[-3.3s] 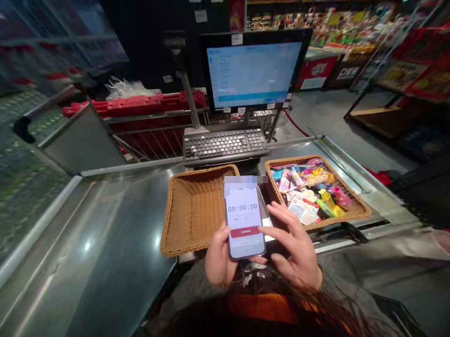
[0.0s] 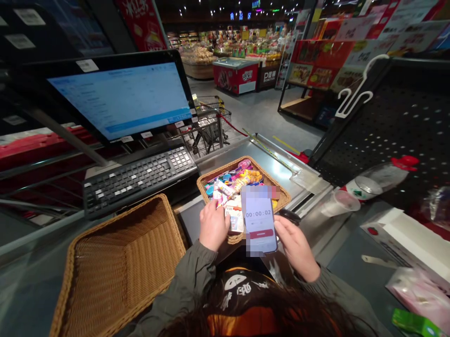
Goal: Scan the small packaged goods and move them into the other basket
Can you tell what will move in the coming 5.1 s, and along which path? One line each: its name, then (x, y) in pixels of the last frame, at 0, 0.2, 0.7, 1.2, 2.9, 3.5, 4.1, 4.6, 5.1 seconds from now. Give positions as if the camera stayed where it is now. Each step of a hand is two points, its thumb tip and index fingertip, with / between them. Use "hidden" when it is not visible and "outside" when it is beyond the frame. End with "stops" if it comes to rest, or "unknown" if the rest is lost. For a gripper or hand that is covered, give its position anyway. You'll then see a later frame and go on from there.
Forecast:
smartphone with timer display: (259, 220) (271, 219) (293, 265) (289, 257) stops
left hand: (227, 214)/(225, 212) (226, 217)/(225, 212) (226, 245)/(231, 237) (208, 276)/(215, 266) (188, 314)/(196, 302) (241, 253)/(245, 249) (259, 241)/(263, 239) (245, 236)/(249, 233) (233, 245)/(235, 240)
right hand: (276, 222)/(265, 218) (286, 223)/(278, 218) (303, 269)/(299, 269) (299, 257)/(302, 254) (236, 177)/(242, 164) (283, 217)/(286, 215) unknown

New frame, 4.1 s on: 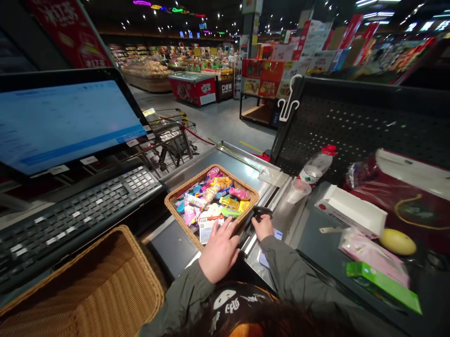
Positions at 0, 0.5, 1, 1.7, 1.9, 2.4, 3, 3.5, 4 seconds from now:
black handheld barcode scanner: (260, 215) (261, 213) (261, 211) (265, 191) (254, 195) (247, 194) (242, 200) (234, 211) (229, 215)
wrapped twist lollipop: (196, 200) (196, 200) (196, 200) (196, 200) (203, 200) (208, 196) (205, 195) (197, 196) (191, 197)
left hand: (235, 249)/(239, 245) (221, 248)/(224, 244) (209, 262)/(210, 256) (197, 232)/(199, 226) (201, 213)/(201, 213) (200, 207)/(203, 209) (188, 209)/(192, 208) (174, 212)/(178, 210) (165, 216)/(171, 213)

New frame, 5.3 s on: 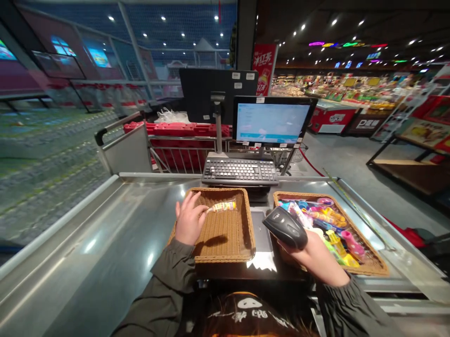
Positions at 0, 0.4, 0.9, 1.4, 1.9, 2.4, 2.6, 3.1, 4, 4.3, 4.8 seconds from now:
black handheld barcode scanner: (285, 228) (251, 222) (244, 210) (257, 215) (339, 215) (364, 206) (356, 204) (345, 209) (273, 206) (267, 205) (266, 206)
wrapped twist lollipop: (224, 206) (218, 213) (227, 225) (225, 247) hidden hidden hidden hidden (223, 249) stops
white and blue candy stick pack: hidden hidden hidden hidden hidden (308, 214) (308, 216) (304, 208) (249, 192) (245, 191) (243, 192)
left hand: (204, 211)/(209, 212) (197, 218)/(202, 218) (212, 223)/(214, 225) (215, 244)/(217, 242) (276, 226)/(280, 220) (302, 209)/(302, 209) (302, 210)/(299, 212) (291, 204)/(287, 206) (236, 196)/(234, 195) (233, 195)/(231, 194) (231, 195)/(230, 194)
right hand: (284, 242)/(281, 238) (249, 236)/(249, 233) (244, 221)/(244, 201) (260, 228)/(256, 211) (329, 226)/(339, 201) (356, 219)/(366, 192) (350, 216)/(357, 191) (339, 221)/(346, 197) (280, 219)/(272, 202) (275, 218)/(266, 200) (273, 219)/(265, 201)

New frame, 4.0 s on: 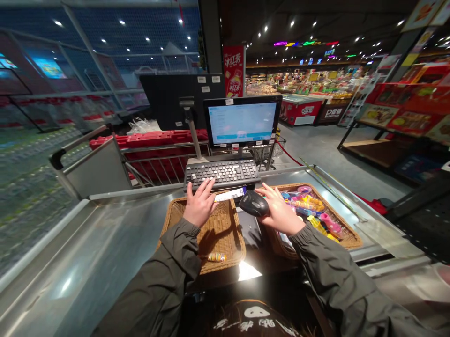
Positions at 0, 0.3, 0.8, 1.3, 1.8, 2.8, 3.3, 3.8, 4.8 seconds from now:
black handheld barcode scanner: (254, 204) (249, 204) (248, 206) (247, 208) (239, 212) (238, 220) (263, 212) (322, 201) (333, 202)
white and blue candy stick pack: (229, 195) (226, 194) (225, 195) (216, 206) (213, 219) (215, 245) stops
left hand: (217, 201)/(216, 200) (214, 200)/(213, 200) (213, 200)/(211, 200) (202, 211)/(201, 212) (200, 223)/(199, 223) (201, 250)/(204, 245) (228, 236)/(230, 225) (286, 205)/(285, 202) (292, 189)/(290, 194)
right hand: (262, 215)/(253, 200) (258, 216)/(247, 199) (256, 217)/(247, 201) (254, 220)/(245, 206) (246, 224)/(237, 209) (245, 231)/(235, 218) (269, 225)/(260, 205) (318, 212)/(318, 193) (330, 211)/(332, 192)

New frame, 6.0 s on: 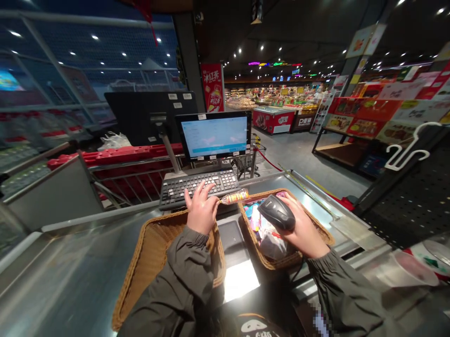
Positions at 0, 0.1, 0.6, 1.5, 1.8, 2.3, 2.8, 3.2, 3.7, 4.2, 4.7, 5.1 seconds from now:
black handheld barcode scanner: (277, 214) (269, 218) (238, 223) (232, 220) (230, 220) (219, 213) (223, 216) (258, 208) (294, 202) (301, 199) stops
wrapped twist lollipop: (236, 197) (225, 199) (201, 206) (196, 208) (195, 210) (194, 250) (194, 259) hidden hidden hidden hidden hidden
left hand: (218, 202)/(219, 205) (209, 204)/(210, 208) (184, 213)/(186, 216) (180, 213)/(182, 216) (179, 216)/(181, 219) (184, 241)/(186, 243) (191, 253)/(191, 245) (208, 241)/(210, 233) (261, 216)/(258, 210) (269, 208)/(263, 202) (266, 206)/(262, 203) (263, 202)/(259, 200)
right hand: (278, 226)/(275, 201) (271, 230)/(266, 206) (245, 235)/(233, 216) (239, 232)/(229, 215) (237, 231)/(227, 212) (222, 224)/(218, 210) (224, 227)/(222, 211) (254, 219)/(255, 201) (289, 211)/(292, 195) (297, 209)/(299, 193) stops

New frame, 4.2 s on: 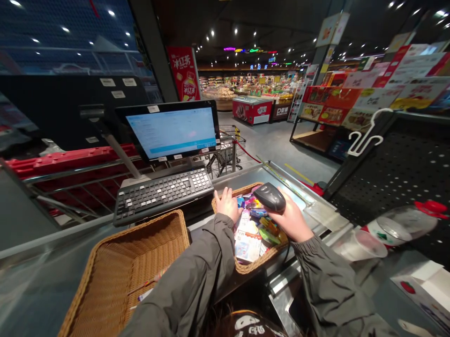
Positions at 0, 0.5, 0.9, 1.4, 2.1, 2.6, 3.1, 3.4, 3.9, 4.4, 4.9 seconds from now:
black handheld barcode scanner: (270, 198) (268, 197) (269, 200) (238, 208) (188, 234) (179, 243) (182, 239) (188, 236) (188, 232) (202, 224) (252, 201)
small blue candy bottle: hidden (239, 200) (237, 199) (199, 205) (163, 224) (154, 230) (157, 230) (153, 236) (163, 261) (167, 260) hidden
left hand: (242, 207)/(237, 202) (240, 206)/(237, 202) (233, 204)/(230, 202) (192, 214)/(189, 210) (156, 235)/(151, 231) (146, 239)/(143, 235) (150, 239)/(146, 235) (146, 246)/(142, 243) (156, 264)/(155, 259) (158, 264)/(161, 256) (207, 217)/(214, 209)
right hand: (266, 209)/(269, 191) (265, 207)/(269, 190) (265, 210)/(268, 192) (237, 221)/(235, 198) (198, 247)/(185, 228) (189, 255)/(173, 241) (191, 253)/(176, 238) (196, 249)/(181, 232) (195, 245)/(181, 225) (206, 237)/(195, 217) (250, 213)/(250, 193)

